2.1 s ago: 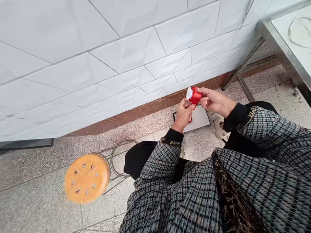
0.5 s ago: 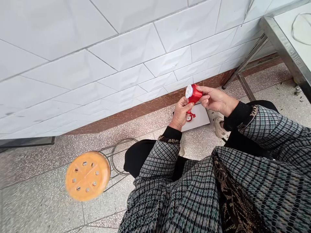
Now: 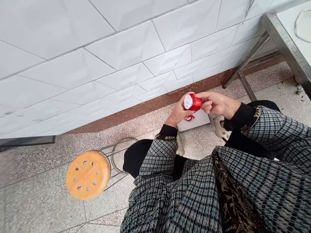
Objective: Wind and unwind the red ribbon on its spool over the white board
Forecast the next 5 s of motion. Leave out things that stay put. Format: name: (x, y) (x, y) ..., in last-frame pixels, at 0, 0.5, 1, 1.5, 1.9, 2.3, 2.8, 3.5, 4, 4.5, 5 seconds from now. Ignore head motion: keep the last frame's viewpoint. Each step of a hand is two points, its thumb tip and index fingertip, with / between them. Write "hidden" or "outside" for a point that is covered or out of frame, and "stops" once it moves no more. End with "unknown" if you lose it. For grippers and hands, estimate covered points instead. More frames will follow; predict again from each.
white spool of red ribbon: (192, 102) (196, 85) (191, 84) (186, 89) (189, 97) (189, 100) (192, 92) (194, 93) (193, 96) (194, 105) (193, 97)
left hand: (197, 113)/(193, 94) (198, 100)/(193, 100) (195, 99)/(189, 96) (190, 101)/(183, 106) (192, 108)/(184, 92) (194, 110)/(190, 96) (193, 105)/(187, 107) (196, 110)/(187, 112) (199, 109)/(193, 104) (198, 116)/(193, 94) (198, 105)/(192, 96)
right hand: (192, 98)/(194, 96) (194, 85)/(200, 89) (194, 79)/(196, 79) (190, 84)/(190, 82) (191, 92)/(192, 91) (189, 94)/(193, 97) (193, 88)/(194, 88) (195, 87)/(196, 87) (196, 91)/(196, 90) (195, 99)/(198, 97) (192, 95)/(195, 98)

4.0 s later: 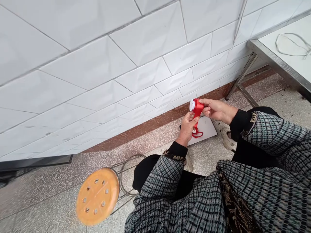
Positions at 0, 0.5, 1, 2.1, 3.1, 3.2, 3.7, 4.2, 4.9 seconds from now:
white spool of red ribbon: (196, 106) (198, 114) (196, 107) (197, 107) (194, 111) (194, 108) (195, 109) (200, 109) (201, 110)
left hand: (202, 117)/(197, 114) (202, 123)/(196, 105) (201, 113)/(195, 107) (204, 118)/(200, 120) (201, 116)/(195, 115) (200, 115)/(195, 116) (199, 120)/(194, 120) (201, 122)/(194, 125) (204, 123)/(197, 126)
right hand: (198, 102)/(198, 101) (199, 109)/(201, 107) (195, 106)/(197, 107) (197, 103)/(199, 103) (192, 109)/(195, 113) (192, 109)/(195, 112) (196, 105)/(200, 107) (201, 105)/(204, 105) (202, 106)/(205, 106)

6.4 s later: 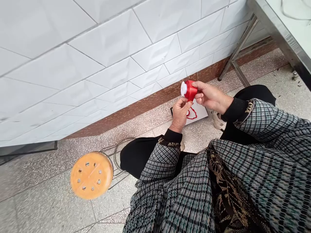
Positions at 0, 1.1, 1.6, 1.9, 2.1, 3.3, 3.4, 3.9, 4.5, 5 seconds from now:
white spool of red ribbon: (189, 90) (186, 98) (183, 97) (184, 100) (183, 98) (188, 91) (188, 94) (187, 102) (184, 94) (182, 97)
left hand: (191, 101)/(188, 103) (189, 105)/(181, 91) (189, 105)/(179, 91) (191, 109)/(183, 94) (187, 103)/(183, 98) (193, 104)/(188, 106) (194, 104)/(188, 107) (194, 112)/(185, 93) (188, 101)/(183, 104) (188, 113)/(183, 113)
right hand: (190, 84)/(192, 84) (184, 92)/(187, 93) (184, 92)/(188, 91) (186, 95)/(188, 93) (182, 92)/(186, 95) (188, 87)/(190, 87) (189, 89)/(191, 88) (187, 97)/(190, 96) (184, 93)/(187, 94) (186, 92)/(185, 91)

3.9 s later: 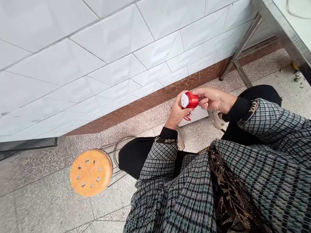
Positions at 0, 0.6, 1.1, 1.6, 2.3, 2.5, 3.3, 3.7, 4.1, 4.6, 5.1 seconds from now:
white spool of red ribbon: (190, 100) (187, 92) (184, 95) (189, 95) (190, 95) (189, 99) (190, 96) (189, 96) (190, 96) stops
left hand: (196, 111)/(187, 91) (190, 99)/(185, 102) (190, 110)/(185, 111) (191, 111)/(182, 112) (192, 107)/(189, 109) (193, 108)/(185, 98) (193, 105)/(189, 102) (195, 112)/(189, 110) (195, 111)/(190, 109) (193, 112)/(187, 110) (196, 111)/(188, 114)
right hand: (190, 95)/(193, 94) (187, 90)/(190, 92) (188, 90)/(187, 89) (192, 90)/(193, 90) (193, 90)/(195, 90) (192, 93)/(194, 93) (188, 94)/(192, 97) (191, 91)/(193, 93) stops

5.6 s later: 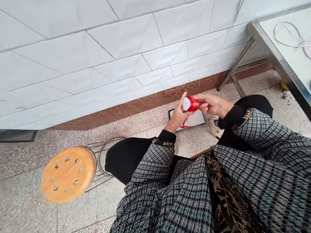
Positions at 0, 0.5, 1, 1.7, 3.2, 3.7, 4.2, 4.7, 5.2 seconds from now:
white spool of red ribbon: (191, 104) (190, 101) (192, 97) (193, 99) (195, 94) (193, 97) (189, 89) (180, 71) (180, 65)
left hand: (196, 112)/(187, 94) (195, 107)/(190, 104) (195, 109)/(187, 112) (199, 112)/(197, 112) (196, 107)/(191, 109) (196, 109)/(192, 109) (193, 98)/(186, 83) (184, 79)/(181, 75) (182, 76)/(175, 82)
right hand: (192, 98)/(195, 98) (188, 99)/(191, 101) (192, 94)/(196, 97) (193, 95)/(196, 96) (195, 92)/(198, 94) (194, 92)/(196, 93) (192, 85)/(193, 83) (179, 64)/(181, 67) (180, 60)/(184, 61)

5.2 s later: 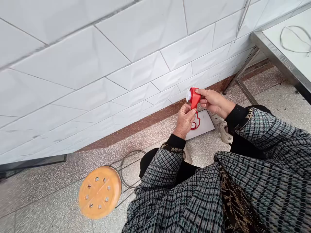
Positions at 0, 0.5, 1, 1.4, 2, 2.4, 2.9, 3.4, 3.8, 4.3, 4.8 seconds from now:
white spool of red ribbon: (193, 96) (197, 96) (198, 98) (198, 99) (198, 106) (198, 99) (200, 99) (200, 99) (199, 102) (199, 107) (199, 102)
left hand: (198, 109)/(190, 111) (199, 108)/(191, 112) (204, 110)/(199, 115) (203, 109)/(197, 112) (202, 113)/(194, 99) (201, 106)/(196, 105) (203, 110)/(198, 108) (203, 110)/(197, 110) (203, 110)/(198, 114) (205, 114)/(196, 99) (204, 110)/(199, 108)
right hand: (193, 91)/(197, 93) (197, 91)/(199, 93) (199, 92)/(201, 95) (199, 94)/(201, 94) (197, 99)/(200, 100) (197, 98)/(200, 100) (197, 94)/(200, 97) unknown

